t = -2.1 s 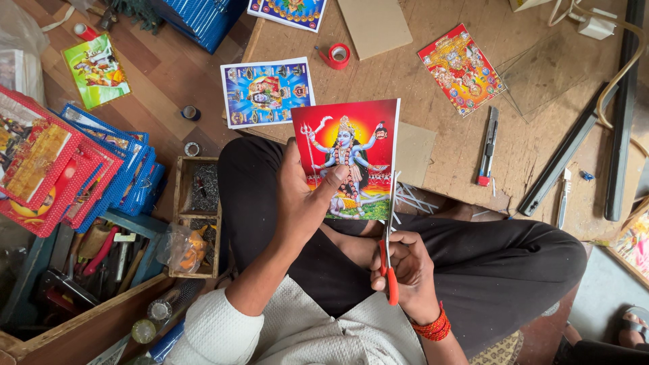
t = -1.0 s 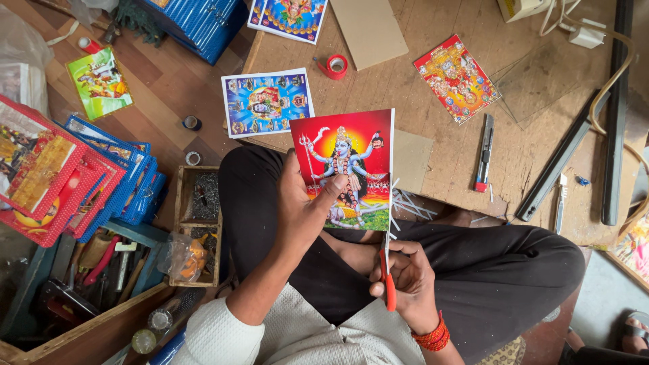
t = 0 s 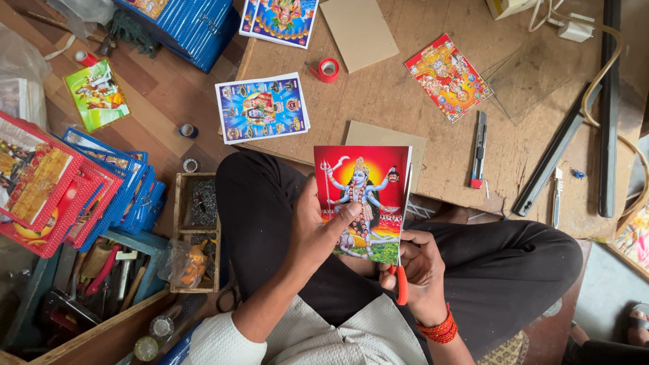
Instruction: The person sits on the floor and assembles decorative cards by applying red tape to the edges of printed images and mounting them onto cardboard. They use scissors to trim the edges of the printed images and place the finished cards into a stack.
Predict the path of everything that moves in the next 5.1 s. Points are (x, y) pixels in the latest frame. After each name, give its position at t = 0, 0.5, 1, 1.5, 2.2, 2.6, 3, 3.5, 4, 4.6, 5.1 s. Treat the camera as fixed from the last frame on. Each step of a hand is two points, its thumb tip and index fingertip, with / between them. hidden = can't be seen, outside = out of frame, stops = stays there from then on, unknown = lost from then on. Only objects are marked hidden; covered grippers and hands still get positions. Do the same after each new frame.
red Kali picture print: (362, 203) (362, 204) (362, 204) (364, 211) (343, 197) (323, 183) (321, 187) (314, 174) (251, 94) (294, 132) (352, 171)
orange-handled scissors: (400, 248) (400, 251) (399, 250) (402, 249) (417, 233) (461, 182) (469, 161) stops
maroon Durga picture print: hidden hidden hidden hidden hidden hidden hidden (355, 173) (275, 121) (275, 101) (275, 101)
clear glass pane: (386, 140) (386, 140) (386, 140) (386, 140) (386, 140) (386, 140) (386, 140) (386, 140) (386, 140) (392, 148) (429, 158)
left hand: (359, 202)/(346, 177) (361, 204)/(346, 181) (361, 204)/(347, 182) (363, 212)/(351, 189) (344, 199)/(331, 177) (323, 188)/(313, 162) (319, 190)/(317, 167) (310, 179)/(296, 159) (238, 87)/(232, 80) (266, 129)/(260, 112) (347, 154)/(359, 142)
right hand: (381, 278)/(397, 235) (379, 281)/(398, 238) (377, 281)/(397, 238) (384, 280)/(401, 233) (391, 266)/(418, 231) (459, 205)/(470, 189) (437, 198)/(450, 187) (361, 232)/(364, 206) (401, 213)/(403, 205) (399, 178)/(430, 149) (454, 187)/(459, 174)

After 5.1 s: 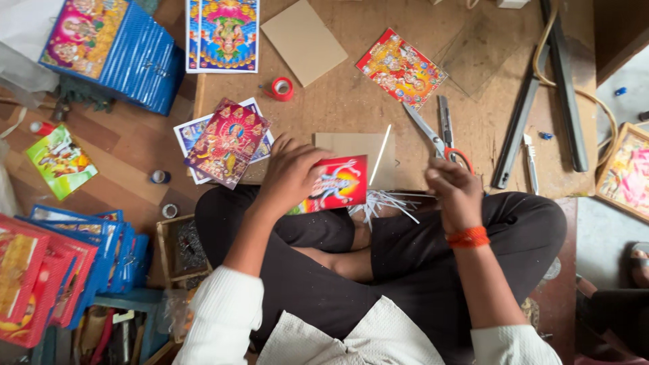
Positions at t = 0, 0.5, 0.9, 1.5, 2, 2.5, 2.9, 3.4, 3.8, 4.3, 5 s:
red Kali picture print: (327, 185) (352, 172) (352, 172) (354, 165) stops
clear glass pane: (390, 162) (393, 158) (352, 178) (352, 167) (352, 160) (350, 159) (351, 159) stops
left hand: (318, 169)/(327, 154) (311, 174)/(308, 157) (324, 211)/(315, 179) (322, 195)/(317, 179) (320, 191)/(319, 177) (320, 189)/(317, 171) (328, 164)/(312, 142) (323, 151)/(318, 126) (323, 152)/(320, 135) (318, 148)/(321, 133) (325, 152)/(322, 133)
right hand: (432, 175)/(434, 160) (446, 190)/(449, 177) (389, 199)/(397, 182) (388, 198)/(390, 180) (388, 193)/(389, 182) (386, 192)/(388, 181) (388, 194)/(388, 179) (387, 194)/(385, 180) (387, 194)/(387, 179) (383, 200)/(380, 189) (390, 185)/(388, 154)

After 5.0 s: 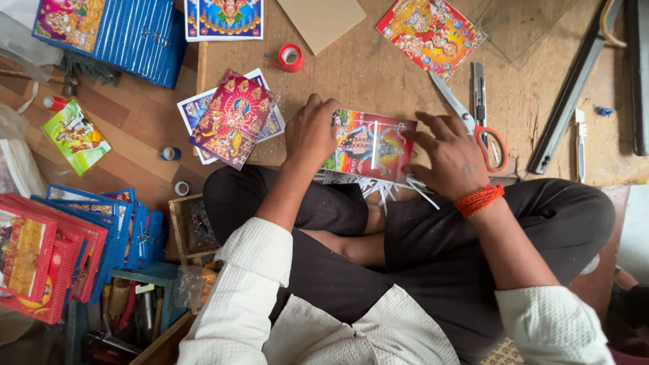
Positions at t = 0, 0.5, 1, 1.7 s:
left hand: (339, 129)/(336, 108) (430, 213)/(409, 153) (411, 203)/(381, 144) (344, 176)/(337, 154)
right hand: (410, 168)/(409, 134) (413, 164)/(408, 131) (408, 172)/(404, 134) (378, 169)/(379, 129)

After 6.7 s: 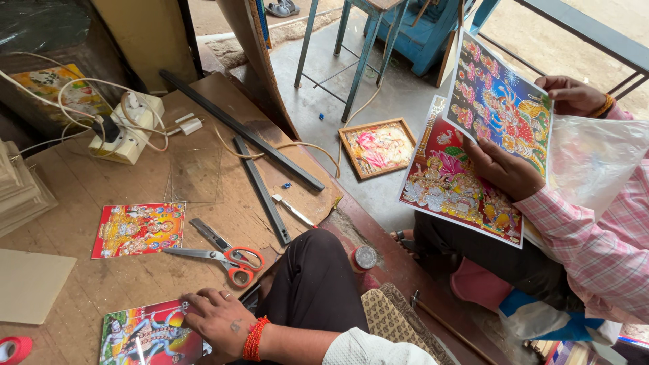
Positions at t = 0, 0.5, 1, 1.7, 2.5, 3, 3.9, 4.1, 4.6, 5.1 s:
red tape roll: (12, 351) (12, 351) (12, 351) (12, 351) outside outside (217, 363) stops
right hand: (198, 363)/(186, 322) (199, 364)/(187, 321) (200, 363)/(188, 321) (194, 357)/(176, 319) outside outside outside/(192, 364) outside outside outside/(191, 362)

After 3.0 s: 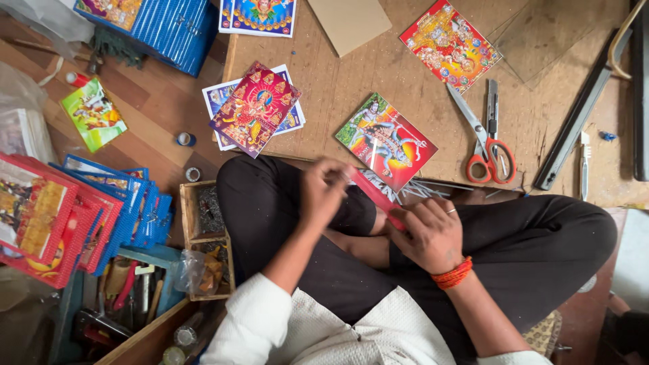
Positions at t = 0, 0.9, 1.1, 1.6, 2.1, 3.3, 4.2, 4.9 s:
red Kali picture print: (386, 143) (386, 143) (386, 143) (386, 143) (386, 143) (382, 143) (386, 146) (383, 157)
clear glass pane: (386, 143) (386, 143) (386, 143) (386, 143) (386, 143) (382, 143) (386, 146) (383, 157)
red tape roll: (399, 220) (407, 212) (406, 211) (405, 211) (405, 211) (401, 198) (399, 199) hidden
left hand: (353, 169)/(347, 173) (337, 135)/(328, 137) (337, 134)/(329, 136) (338, 135)/(329, 138) (338, 135)/(328, 138) (386, 175)/(360, 127) (339, 137)/(347, 118) (352, 176)/(351, 150)
right hand: (393, 224)/(400, 214) (398, 214)/(398, 195) (397, 214)/(397, 194) (400, 215)/(396, 192) (401, 213)/(398, 192) (399, 191)/(393, 167) (399, 186)/(395, 168) (401, 190)/(399, 174)

